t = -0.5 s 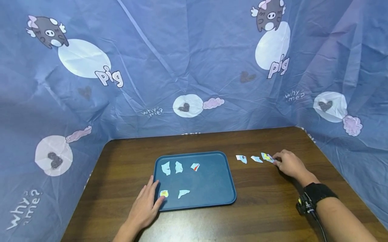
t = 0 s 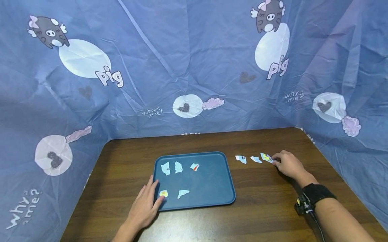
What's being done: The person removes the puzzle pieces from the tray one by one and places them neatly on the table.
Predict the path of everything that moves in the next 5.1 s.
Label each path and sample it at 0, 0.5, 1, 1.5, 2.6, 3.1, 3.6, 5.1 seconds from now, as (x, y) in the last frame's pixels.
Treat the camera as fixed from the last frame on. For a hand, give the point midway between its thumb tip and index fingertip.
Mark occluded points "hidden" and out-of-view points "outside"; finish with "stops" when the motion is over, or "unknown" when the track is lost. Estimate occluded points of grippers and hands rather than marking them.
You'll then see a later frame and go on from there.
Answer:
right hand: (267, 159) (267, 159) (252, 155) (229, 157) (201, 176) (190, 185) (184, 188) (180, 190)

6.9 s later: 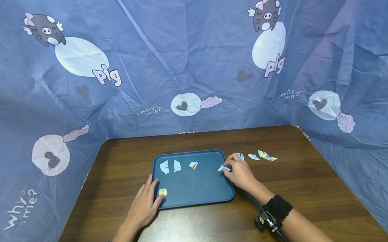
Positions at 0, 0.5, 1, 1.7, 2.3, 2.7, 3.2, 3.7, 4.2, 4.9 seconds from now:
tapered pale blue puzzle piece: (223, 168) (241, 161) (262, 155) (277, 153) stops
right hand: (220, 166) (238, 160) (259, 154) (273, 153) (273, 153) (274, 154) (273, 153) (257, 145) (230, 150) (200, 161)

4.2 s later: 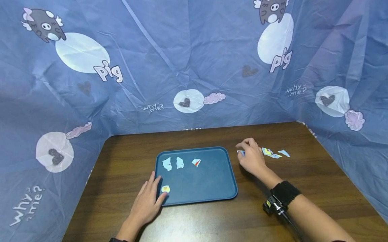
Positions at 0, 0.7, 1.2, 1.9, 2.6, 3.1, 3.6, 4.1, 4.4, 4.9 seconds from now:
puzzle piece with red stripe: (196, 162) (196, 162) (196, 162) (196, 162) (204, 160) (222, 157) (245, 151) (267, 149) (275, 147) (289, 147)
right hand: (234, 148) (203, 158) (195, 159) (193, 159) (201, 158) (218, 155) (241, 150) (262, 148) (270, 147) (283, 148)

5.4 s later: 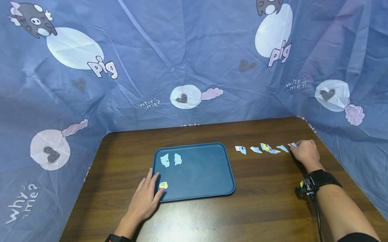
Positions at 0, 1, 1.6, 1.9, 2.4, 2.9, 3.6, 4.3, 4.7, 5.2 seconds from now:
right hand: (287, 146) (286, 144) (247, 132) (222, 137) (198, 148) (183, 157) (176, 157) stops

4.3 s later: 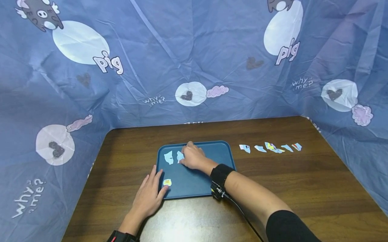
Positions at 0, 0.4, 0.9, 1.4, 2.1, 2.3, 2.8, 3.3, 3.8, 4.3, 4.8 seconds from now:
jagged pale blue puzzle piece: (180, 157) (178, 156) (178, 157) (181, 155) (216, 138) (237, 138) (263, 139) (284, 141) (300, 142) (308, 145) (307, 145)
right hand: (180, 155) (178, 155) (178, 154) (182, 152) (216, 137) (236, 137) (261, 138) (283, 140) (298, 141) (307, 145) (305, 146)

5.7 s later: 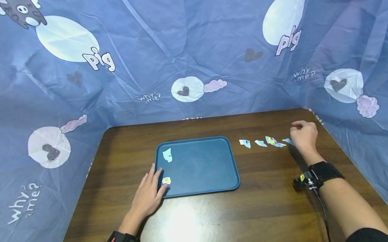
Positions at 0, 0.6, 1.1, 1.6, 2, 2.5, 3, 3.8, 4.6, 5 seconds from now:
broad pale blue puzzle piece with dark mark: (167, 155) (167, 155) (167, 155) (167, 155) (167, 155) (166, 154) (166, 155) (176, 157) (207, 147) (220, 144)
right hand: (287, 126) (211, 135) (182, 147) (175, 154) (170, 156) (166, 158) (168, 159) (179, 161) (209, 151) (221, 148)

